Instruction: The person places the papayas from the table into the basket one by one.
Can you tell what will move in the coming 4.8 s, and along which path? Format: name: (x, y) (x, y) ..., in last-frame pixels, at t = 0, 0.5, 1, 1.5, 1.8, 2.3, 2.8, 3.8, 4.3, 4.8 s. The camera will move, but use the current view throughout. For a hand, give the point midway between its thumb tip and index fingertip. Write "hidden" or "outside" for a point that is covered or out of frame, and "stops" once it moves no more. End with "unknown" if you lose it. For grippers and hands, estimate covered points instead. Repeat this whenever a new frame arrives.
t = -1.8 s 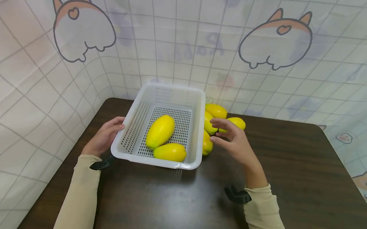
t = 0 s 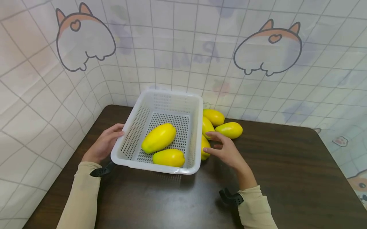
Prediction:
yellow papaya: (205, 148) (205, 148) (205, 148) (205, 147) (205, 147) (206, 147) (206, 146) (209, 142) (211, 140) (213, 137)
right hand: (203, 140) (203, 142) (202, 142) (201, 144) (200, 144) (199, 144) (200, 143) (206, 139) (209, 136) (212, 134)

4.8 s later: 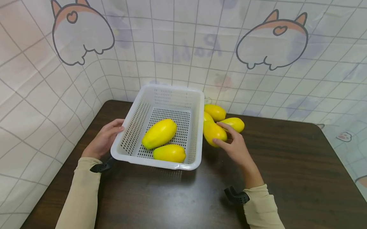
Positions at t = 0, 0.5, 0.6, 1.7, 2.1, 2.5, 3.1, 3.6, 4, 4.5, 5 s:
yellow papaya: (214, 134) (217, 130) (217, 130) (216, 130) (216, 129) (215, 129) (210, 129) (203, 129) (200, 128) (197, 127) (164, 114)
right hand: (214, 130) (217, 128) (218, 127) (217, 127) (218, 127) (217, 127) (211, 127) (205, 126) (203, 126) (199, 125) (197, 128)

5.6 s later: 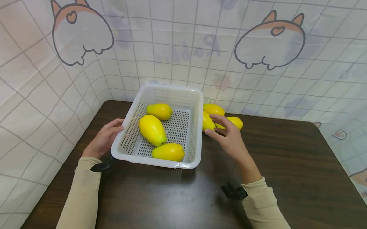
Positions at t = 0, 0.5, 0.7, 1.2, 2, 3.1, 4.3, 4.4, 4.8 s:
right hand: (206, 123) (211, 123) (213, 123) (219, 121) (224, 120) (229, 118) (233, 119) stops

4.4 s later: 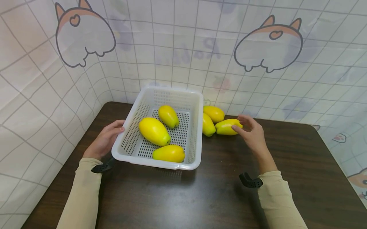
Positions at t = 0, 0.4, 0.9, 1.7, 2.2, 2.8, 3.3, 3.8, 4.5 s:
right hand: (233, 121) (234, 121) (234, 122) (234, 123) (233, 124) (232, 127) (229, 128) (226, 127) (225, 126)

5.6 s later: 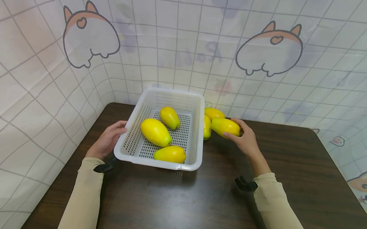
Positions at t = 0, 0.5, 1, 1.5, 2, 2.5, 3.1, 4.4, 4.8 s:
yellow papaya: (225, 128) (225, 125) (222, 124) (217, 124) (212, 126) (205, 128) (197, 132) (177, 142) (172, 147)
right hand: (226, 125) (226, 123) (224, 122) (220, 122) (215, 124) (208, 126) (201, 129) (180, 139) (175, 143)

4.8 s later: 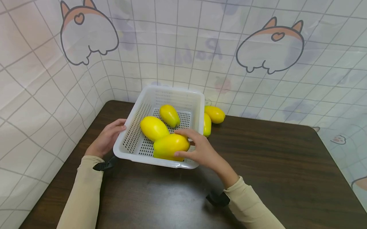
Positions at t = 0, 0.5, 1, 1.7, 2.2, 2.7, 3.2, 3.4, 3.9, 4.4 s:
yellow papaya: (171, 146) (149, 145) stops
right hand: (175, 141) (178, 139) (190, 132) (203, 126) (206, 124) stops

